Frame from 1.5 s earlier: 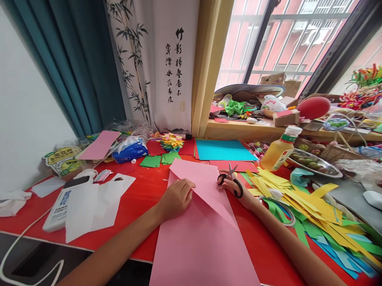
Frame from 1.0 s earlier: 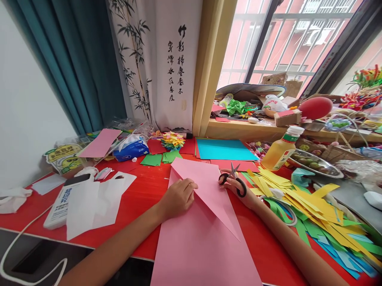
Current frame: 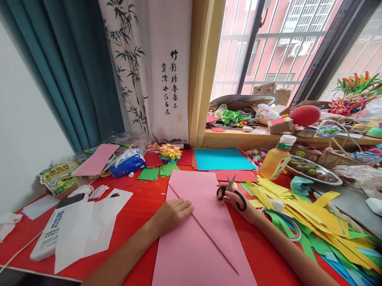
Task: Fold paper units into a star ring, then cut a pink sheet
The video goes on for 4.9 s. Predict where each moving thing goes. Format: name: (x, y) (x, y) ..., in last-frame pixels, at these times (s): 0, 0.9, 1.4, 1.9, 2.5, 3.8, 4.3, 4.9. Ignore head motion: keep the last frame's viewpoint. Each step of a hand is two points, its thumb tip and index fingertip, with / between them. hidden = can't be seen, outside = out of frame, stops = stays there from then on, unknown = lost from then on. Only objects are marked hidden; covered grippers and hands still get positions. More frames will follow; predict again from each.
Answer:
black-handled scissors: (231, 191) (227, 196) (228, 196) (230, 195) (238, 192) (227, 209) (242, 197) (243, 191)
pink sheet with a diagonal edge: (206, 208) (203, 207) (204, 204) (211, 196) (211, 195) (231, 186) (194, 183) (201, 187)
left hand: (188, 210)/(194, 209) (178, 192)/(176, 184) (177, 182)/(178, 181) (201, 199)/(199, 199) (199, 193)/(197, 196) (219, 201)/(219, 203) (178, 183)/(177, 185) (173, 185)/(174, 187)
right hand: (228, 191)/(221, 188) (221, 198)/(218, 197) (222, 197)/(218, 196) (224, 197)/(219, 197) (233, 191)/(224, 189) (225, 212)/(214, 212) (238, 194)/(229, 190) (232, 193)/(232, 186)

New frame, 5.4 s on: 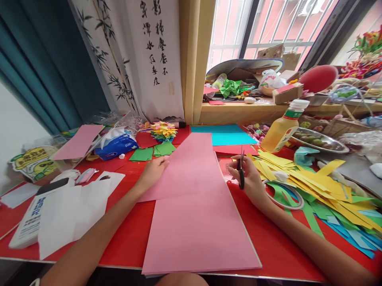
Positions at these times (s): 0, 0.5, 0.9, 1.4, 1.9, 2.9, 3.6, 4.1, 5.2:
black-handled scissors: (241, 168) (220, 195) (223, 194) stops
pink sheet with a diagonal edge: (190, 172) (174, 131) (194, 134) (197, 128) (197, 125) (197, 121) (196, 119) (198, 118) (204, 121)
left hand: (171, 161)/(168, 168) (142, 143)/(147, 148) (155, 150)/(158, 157) (155, 152)/(158, 158) (154, 151)/(159, 158) (153, 151)/(158, 158) (152, 151)/(157, 158) (152, 150)/(157, 157) (157, 154)/(160, 160)
right hand: (231, 169)/(234, 160) (210, 199)/(206, 196) (212, 198)/(206, 192) (212, 200)/(206, 194) (212, 199)/(207, 194) (211, 198)/(212, 201) (213, 199)/(215, 205) (212, 199)/(218, 207) (213, 198)/(215, 205)

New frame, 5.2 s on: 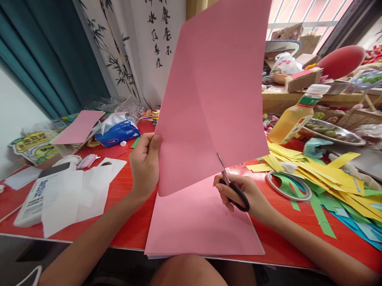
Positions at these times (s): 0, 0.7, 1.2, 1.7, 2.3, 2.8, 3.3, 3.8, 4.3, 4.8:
pink sheet with a diagonal edge: (212, 99) (212, 100) (219, 106) (219, 107) (217, 107) (219, 107) (223, 117) stops
left hand: (159, 136)/(163, 144) (160, 136)/(164, 143) (163, 138)/(166, 145) (164, 138)/(166, 145) (163, 138)/(167, 145) (164, 138)/(167, 144) (169, 141)/(172, 147) (169, 141)/(173, 147) unknown
right hand: (218, 185)/(220, 192) (217, 184)/(218, 190) (219, 185)/(217, 188) (217, 185)/(222, 194) (217, 186)/(221, 193) (221, 188)/(218, 190) (220, 189)/(232, 202) (218, 187)/(233, 202) (218, 188)/(232, 204) (218, 187)/(231, 205)

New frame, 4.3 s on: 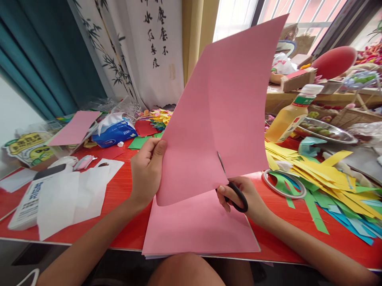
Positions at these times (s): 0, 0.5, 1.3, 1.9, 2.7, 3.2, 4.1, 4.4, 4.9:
pink sheet with a diagonal edge: (219, 117) (219, 118) (219, 118) (222, 121) (224, 129) stops
right hand: (214, 188)/(228, 203) (215, 187)/(227, 204) (219, 189)/(227, 204) (222, 189)/(227, 207) (220, 188)/(230, 205) (219, 187)/(230, 206) (217, 185)/(229, 208) (217, 184)/(229, 208) (218, 188)/(230, 206)

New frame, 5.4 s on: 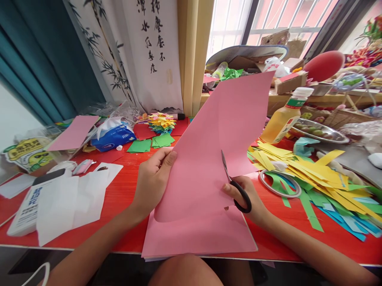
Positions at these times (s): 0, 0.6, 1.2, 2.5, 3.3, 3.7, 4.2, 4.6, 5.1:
black-handled scissors: (232, 182) (232, 181) (230, 180) (261, 151) (249, 156) (222, 180) (220, 185) stops
pink sheet with a diagonal edge: (215, 146) (214, 146) (212, 148) (192, 151) (185, 176) (186, 168) (192, 176) (195, 176) (197, 176)
left hand: (177, 153)/(180, 155) (178, 154)/(179, 161) (177, 155)/(179, 162) (170, 147)/(173, 151) (182, 162)/(180, 161) (181, 155)/(183, 154) (189, 160)/(190, 160) (191, 163)/(192, 161) (192, 162)/(193, 161)
right hand: (216, 186)/(237, 195) (216, 184)/(231, 197) (215, 184)/(228, 201) (255, 152)/(246, 146) (235, 157)/(235, 150) (211, 183)/(208, 186) (208, 190)/(222, 200) (210, 186)/(223, 195) (210, 186)/(222, 197)

